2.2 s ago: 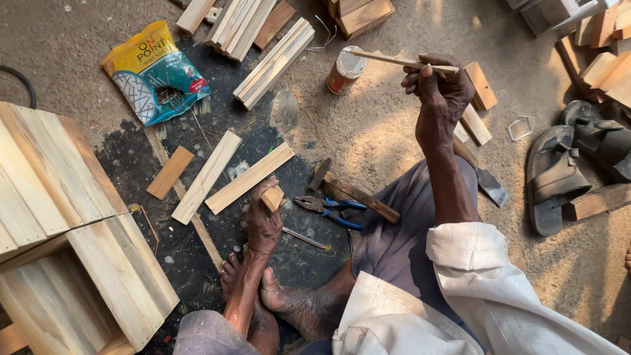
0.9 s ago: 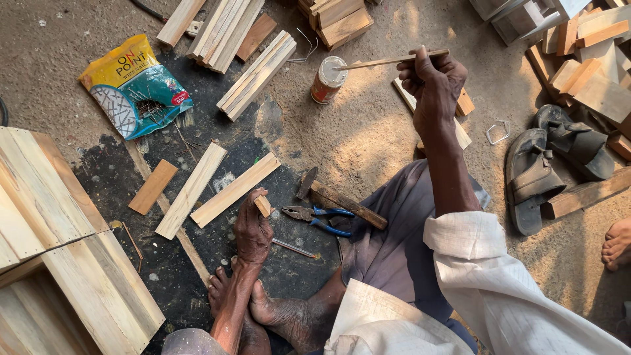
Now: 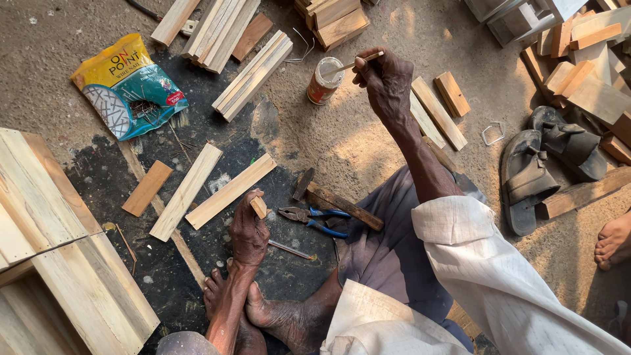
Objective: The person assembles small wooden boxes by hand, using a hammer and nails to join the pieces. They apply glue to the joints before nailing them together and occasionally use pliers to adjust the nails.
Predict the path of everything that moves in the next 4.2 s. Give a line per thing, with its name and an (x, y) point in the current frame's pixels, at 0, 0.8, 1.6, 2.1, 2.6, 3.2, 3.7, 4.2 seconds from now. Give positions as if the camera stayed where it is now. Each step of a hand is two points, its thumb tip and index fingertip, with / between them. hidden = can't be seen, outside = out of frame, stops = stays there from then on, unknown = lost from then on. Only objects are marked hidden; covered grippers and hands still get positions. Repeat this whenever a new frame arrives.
thin wooden glue stick: (353, 64) (389, 86) (315, 185) (317, 182) (316, 184) (311, 187) (317, 192) (315, 194)
short brown wooden piece: (258, 207) (258, 205) (267, 200) stops
right hand: (355, 59)/(355, 61) (430, 83)/(418, 88) (349, 173)/(341, 170) (350, 172)/(344, 169) (350, 176)/(345, 171) (341, 188)/(340, 179) (344, 187)/(343, 182) (343, 189)/(341, 184)

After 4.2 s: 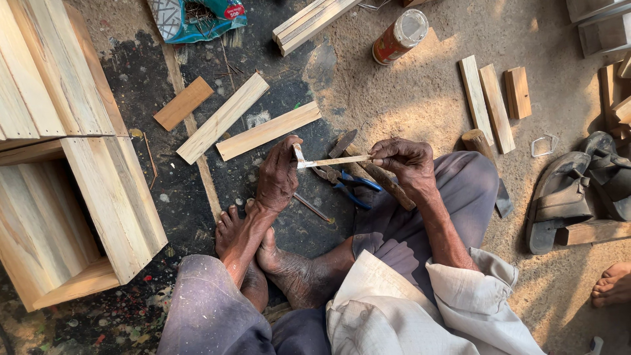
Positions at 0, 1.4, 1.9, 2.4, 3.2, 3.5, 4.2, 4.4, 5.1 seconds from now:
thin wooden glue stick: (347, 159) (364, 111) (404, 29) (415, 36) stops
short brown wooden piece: (299, 154) (291, 156) (284, 156) (286, 157) (329, 136) (319, 135) (300, 141) stops
long pale wooden slat: (268, 130) (268, 130) (268, 130) (268, 130) (258, 134) (247, 137) (268, 154) stops
left hand: (297, 155)/(296, 138) (292, 159)/(293, 142) (287, 159)/(286, 141) (288, 159)/(287, 142) (296, 145)/(296, 117) (287, 129)/(283, 104) (298, 159)/(297, 131) stops
right hand: (376, 162)/(376, 156) (392, 127)/(396, 119) (419, 50)/(429, 37) (439, 76)/(467, 56) (322, 152)/(326, 127) (321, 146)/(319, 121) (306, 153)/(298, 127) (303, 154)/(296, 128) (298, 150)/(295, 128)

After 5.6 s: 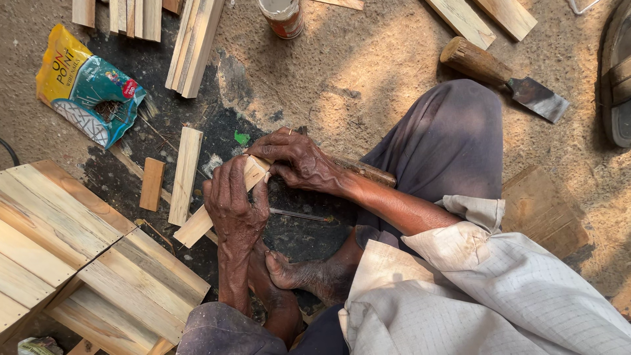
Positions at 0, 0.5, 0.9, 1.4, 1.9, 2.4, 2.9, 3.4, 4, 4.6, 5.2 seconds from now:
wooden-handled hammer: (351, 167) (351, 167) (351, 167) (351, 167) (317, 152) (321, 129) (332, 137) (332, 137) (332, 137) (332, 137) (324, 129)
left hand: (262, 178)/(243, 157) (261, 175)/(242, 157) (260, 174)/(240, 155) (271, 170)/(252, 152) (277, 167)/(258, 145) (280, 165)/(260, 142) (269, 169)/(252, 148) (265, 174)/(249, 153) (265, 174)/(249, 154) (265, 175)/(249, 153) (276, 158)/(261, 140)
right hand: (269, 169)/(248, 153) (267, 169)/(248, 153) (277, 175)/(250, 149) (303, 157)/(279, 140) (327, 159)/(311, 115) (325, 146)/(311, 104) (274, 161)/(255, 148) (267, 166)/(249, 149) (266, 166)/(249, 150) (279, 157)/(254, 135) (330, 134)/(326, 86)

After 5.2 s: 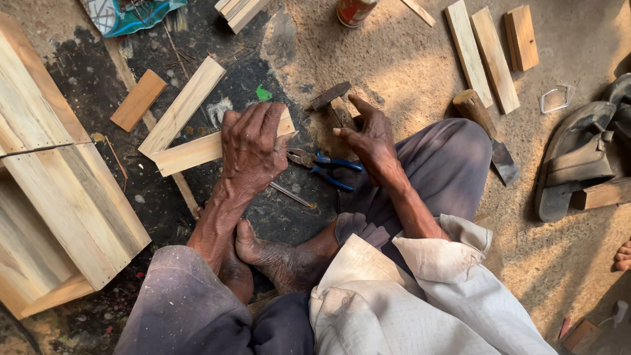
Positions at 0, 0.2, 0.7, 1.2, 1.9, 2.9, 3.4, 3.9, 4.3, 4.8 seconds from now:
long pale wooden slat: (225, 145) (227, 143) (228, 141) (228, 142) (229, 141) (227, 142) (229, 141) (227, 142) (229, 139) (202, 154)
wooden-handled hammer: (345, 118) (360, 114) (315, 143) (310, 144) (301, 153) (307, 156) (311, 161) (307, 160) (340, 132) (377, 134)
left hand: (284, 129)/(280, 104) (288, 131)/(285, 106) (282, 129)/(287, 104) (282, 130)/(285, 106) (284, 126)/(287, 104) (288, 129)/(287, 106) (283, 128)/(284, 109) (284, 130)/(286, 103) (280, 130)/(280, 104) (245, 184)/(250, 169)
right hand: (337, 130)/(351, 86) (351, 138)/(375, 92) (342, 156)/(340, 129) (343, 155)/(336, 130) (340, 151)/(334, 131) (343, 149)/(333, 127) (339, 148)/(336, 129) (341, 149)/(329, 126) (349, 134)/(358, 99) (283, 121)/(272, 93)

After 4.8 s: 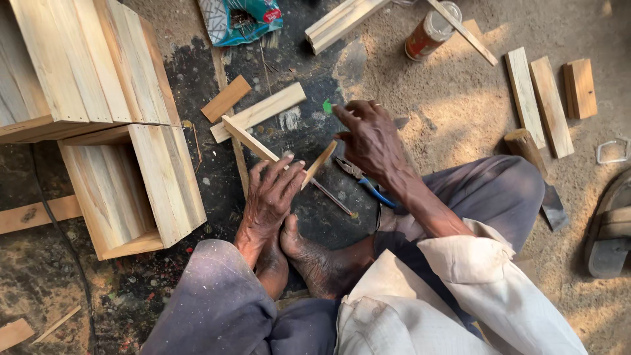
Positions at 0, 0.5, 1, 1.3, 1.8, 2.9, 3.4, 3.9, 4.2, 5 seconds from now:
short brown wooden piece: (319, 163) (317, 178) (304, 177) (263, 178) (198, 141) (207, 154) (211, 154) hidden hidden hidden
short brown wooden piece: (226, 99) (222, 105) (359, 82) (378, 111) (347, 116) (331, 125) (329, 130) (331, 131) stops
long pale wooden slat: (264, 152) (267, 162) (261, 128) (256, 88) (264, 118) (262, 133) (269, 139) (270, 147) stops
left hand: (295, 186)/(302, 172) (278, 170)/(254, 159) (261, 130)/(258, 127) (252, 110)/(248, 80) (257, 134)/(285, 111) (259, 149)/(281, 126) (265, 156)/(286, 135) (318, 155)/(315, 118) (317, 147)/(313, 121) (322, 149)/(320, 120)
right hand: (339, 134)/(335, 108) (253, 101)/(229, 89) (371, 88)/(361, 66) (376, 117)/(374, 89) (335, 133)/(331, 101) (310, 143)/(312, 115) (311, 146)/(308, 118) (314, 145)/(312, 118) (320, 144)/(313, 119) (334, 144)/(323, 110)

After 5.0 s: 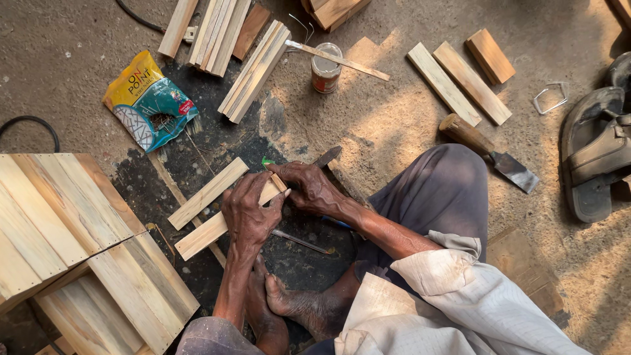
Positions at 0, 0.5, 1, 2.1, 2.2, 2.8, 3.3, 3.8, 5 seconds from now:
thin wooden glue stick: (337, 59) (337, 60) (373, 57) (399, 40) (405, 52) (323, 160) (323, 164) (319, 161) (320, 170)
short brown wooden piece: (278, 182) (286, 181) (286, 181) (285, 181) (286, 181) (289, 178) (291, 177) stops
left hand: (283, 197)/(270, 173) (289, 195)/(278, 172) (289, 195)/(278, 173) (289, 197)/(277, 173) (289, 194)/(277, 172) (292, 186)/(279, 168) stops
right hand: (292, 188)/(268, 164) (361, 83)/(383, 62) (388, 47)/(388, 50) (423, 24)/(422, 35) (437, 36)/(430, 49) (354, 143)/(352, 142) (353, 148)/(351, 146) (354, 146)/(350, 143) (360, 156)/(356, 150)

